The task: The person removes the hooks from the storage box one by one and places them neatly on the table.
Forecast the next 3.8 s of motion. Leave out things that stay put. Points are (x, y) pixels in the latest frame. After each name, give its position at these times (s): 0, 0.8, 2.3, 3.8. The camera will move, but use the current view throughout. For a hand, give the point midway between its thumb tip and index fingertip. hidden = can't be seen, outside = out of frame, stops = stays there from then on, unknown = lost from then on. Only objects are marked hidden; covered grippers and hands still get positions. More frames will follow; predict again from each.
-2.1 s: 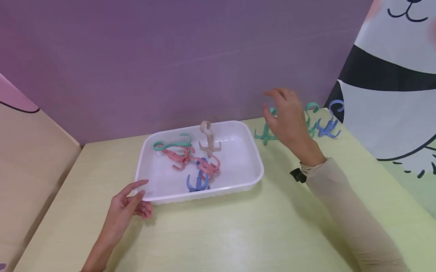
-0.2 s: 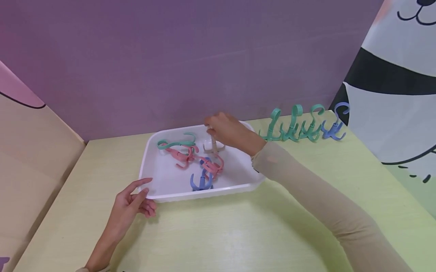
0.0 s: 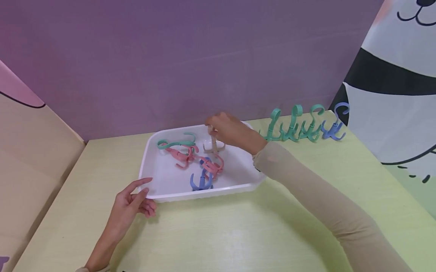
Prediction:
beige plastic hook: (214, 141) (219, 138) (242, 130) (273, 126)
right hand: (218, 132) (227, 131) (254, 119) (285, 112)

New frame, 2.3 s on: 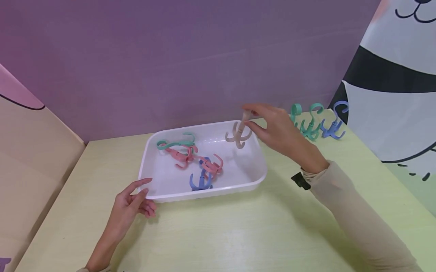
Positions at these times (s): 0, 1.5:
beige plastic hook: (240, 130) (271, 125)
right hand: (252, 119) (283, 112)

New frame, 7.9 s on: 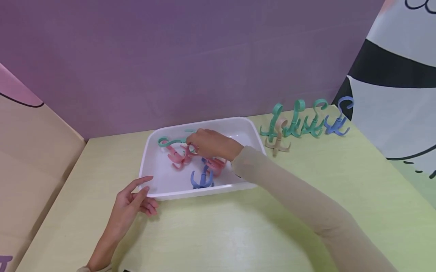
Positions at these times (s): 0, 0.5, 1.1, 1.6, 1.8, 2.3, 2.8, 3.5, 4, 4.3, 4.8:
pink plastic hook: (213, 162) (216, 157) (224, 157) (238, 160) (238, 161) (244, 164) (234, 140) (239, 146) (240, 142) (245, 141) (252, 139)
blue plastic hook: (204, 176) (207, 174) (210, 174) (213, 175) (214, 175) (215, 175) (214, 163) (222, 147) (221, 150) stops
right hand: (202, 149) (214, 142) (226, 141) (239, 146) (240, 148) (236, 148) (236, 129) (240, 132) (248, 125) (253, 123) (261, 121)

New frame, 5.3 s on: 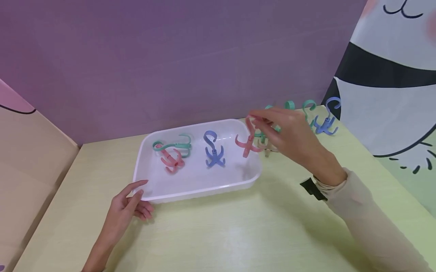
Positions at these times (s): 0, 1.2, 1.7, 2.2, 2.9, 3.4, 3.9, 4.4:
pink plastic hook: (250, 138) (300, 127) (299, 129) (295, 135) (292, 141) stops
right hand: (259, 122) (303, 108) (303, 111) (300, 118) (302, 116) (298, 114) (282, 120) (260, 124)

